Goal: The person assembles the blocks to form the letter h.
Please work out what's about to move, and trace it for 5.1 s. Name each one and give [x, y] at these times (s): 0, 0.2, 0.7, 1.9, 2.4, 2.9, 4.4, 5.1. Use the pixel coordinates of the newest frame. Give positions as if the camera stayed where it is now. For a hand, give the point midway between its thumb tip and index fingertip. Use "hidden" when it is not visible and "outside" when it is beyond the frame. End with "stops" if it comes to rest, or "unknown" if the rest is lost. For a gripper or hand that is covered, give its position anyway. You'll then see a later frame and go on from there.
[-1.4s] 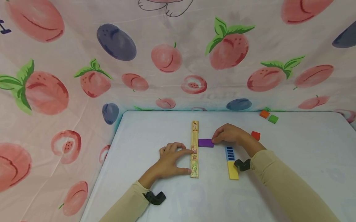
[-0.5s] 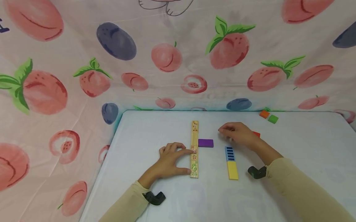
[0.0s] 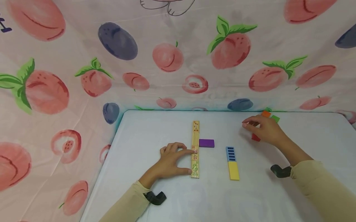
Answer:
red square block: [255, 138] [255, 138] [256, 136] [254, 140] [243, 141] [235, 141] [229, 143] [227, 143]
right hand: [243, 125] [250, 128] [257, 134] [255, 140] [243, 141] [236, 140] [229, 140] [227, 140]

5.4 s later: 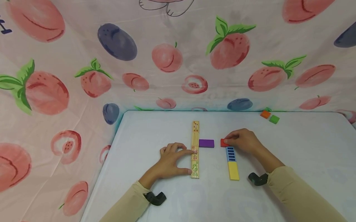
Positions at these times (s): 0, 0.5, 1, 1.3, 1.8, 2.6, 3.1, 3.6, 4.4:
red square block: [225, 142] [223, 143] [220, 144] stops
right hand: [225, 140] [223, 140] [220, 141] [220, 141] [219, 140] [218, 140] [223, 138] [259, 117] [280, 117]

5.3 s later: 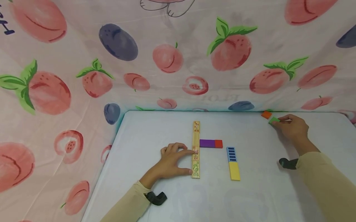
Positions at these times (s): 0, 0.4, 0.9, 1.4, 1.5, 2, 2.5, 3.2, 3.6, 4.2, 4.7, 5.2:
green square block: [274, 121] [267, 124] [250, 131] [236, 140] [234, 141] [227, 143] stops
right hand: [277, 121] [270, 123] [251, 130] [237, 140] [235, 141] [228, 142] [226, 141] [226, 142] [226, 142] [231, 145] [233, 150] [235, 150]

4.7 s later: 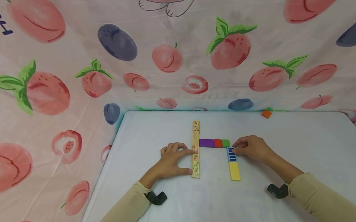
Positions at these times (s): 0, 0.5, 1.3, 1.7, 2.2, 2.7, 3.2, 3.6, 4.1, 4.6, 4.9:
right hand: [233, 149] [235, 150] [235, 149] [236, 158] [235, 167] [237, 168] [238, 168] stops

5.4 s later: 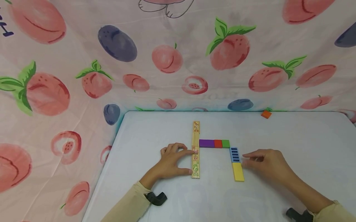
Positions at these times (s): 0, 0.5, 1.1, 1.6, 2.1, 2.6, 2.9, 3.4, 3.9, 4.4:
orange square block: [266, 115] [266, 115] [266, 114] [266, 114] [263, 117] [240, 136] [235, 141] [233, 143] stops
right hand: [243, 160] [269, 122] [273, 114] [271, 114] [266, 117] [243, 136] [237, 142] stops

